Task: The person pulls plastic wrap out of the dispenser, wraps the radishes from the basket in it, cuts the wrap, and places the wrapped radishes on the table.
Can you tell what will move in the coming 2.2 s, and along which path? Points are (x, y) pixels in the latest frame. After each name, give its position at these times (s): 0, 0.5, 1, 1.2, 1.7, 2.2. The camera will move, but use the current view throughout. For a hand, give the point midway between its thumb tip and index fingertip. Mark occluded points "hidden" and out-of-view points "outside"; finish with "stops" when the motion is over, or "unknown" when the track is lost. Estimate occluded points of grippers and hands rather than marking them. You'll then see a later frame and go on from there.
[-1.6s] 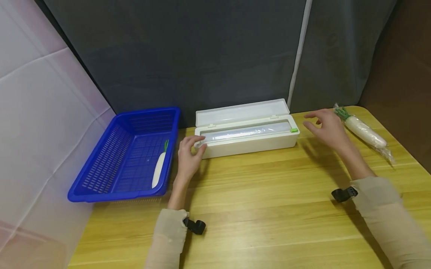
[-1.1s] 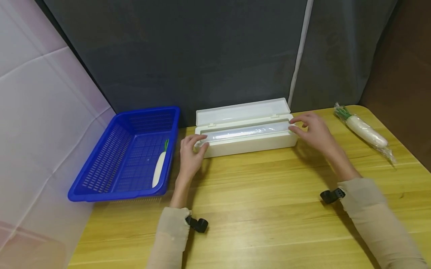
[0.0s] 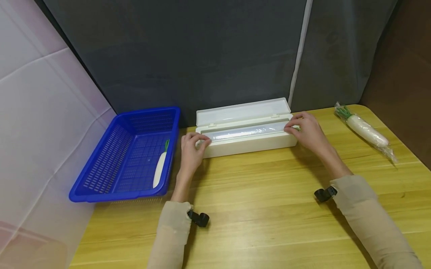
right hand: (276, 130) (276, 129) (272, 131) (272, 130) (273, 126) (272, 121)

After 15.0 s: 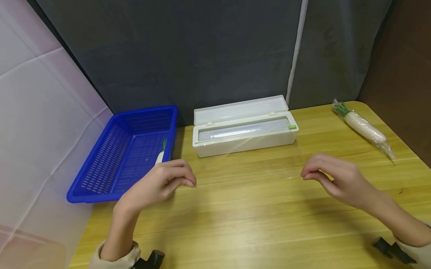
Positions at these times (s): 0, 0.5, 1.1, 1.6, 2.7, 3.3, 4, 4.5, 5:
clear plastic wrap: (247, 157) (247, 165) (249, 169) (250, 172) (251, 173) (251, 176) stops
left hand: (185, 184) (191, 197) (200, 208) (209, 217) (210, 213) (205, 215) (204, 206) (195, 183) (175, 160)
right hand: (295, 177) (285, 191) (281, 198) (285, 202) (286, 202) (288, 201) stops

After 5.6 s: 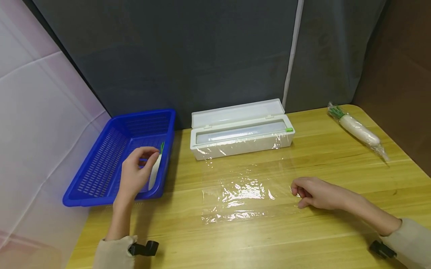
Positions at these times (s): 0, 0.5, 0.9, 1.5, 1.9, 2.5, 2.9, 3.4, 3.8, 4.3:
white radish with green top: (155, 170) (155, 170) (155, 170) (155, 170) (154, 170) (154, 168) (151, 161) (145, 149) (142, 141) (150, 134)
left hand: (149, 152) (139, 150) (141, 153) (150, 155) (152, 160) (147, 167) (145, 160) (138, 143) (135, 135) (142, 127)

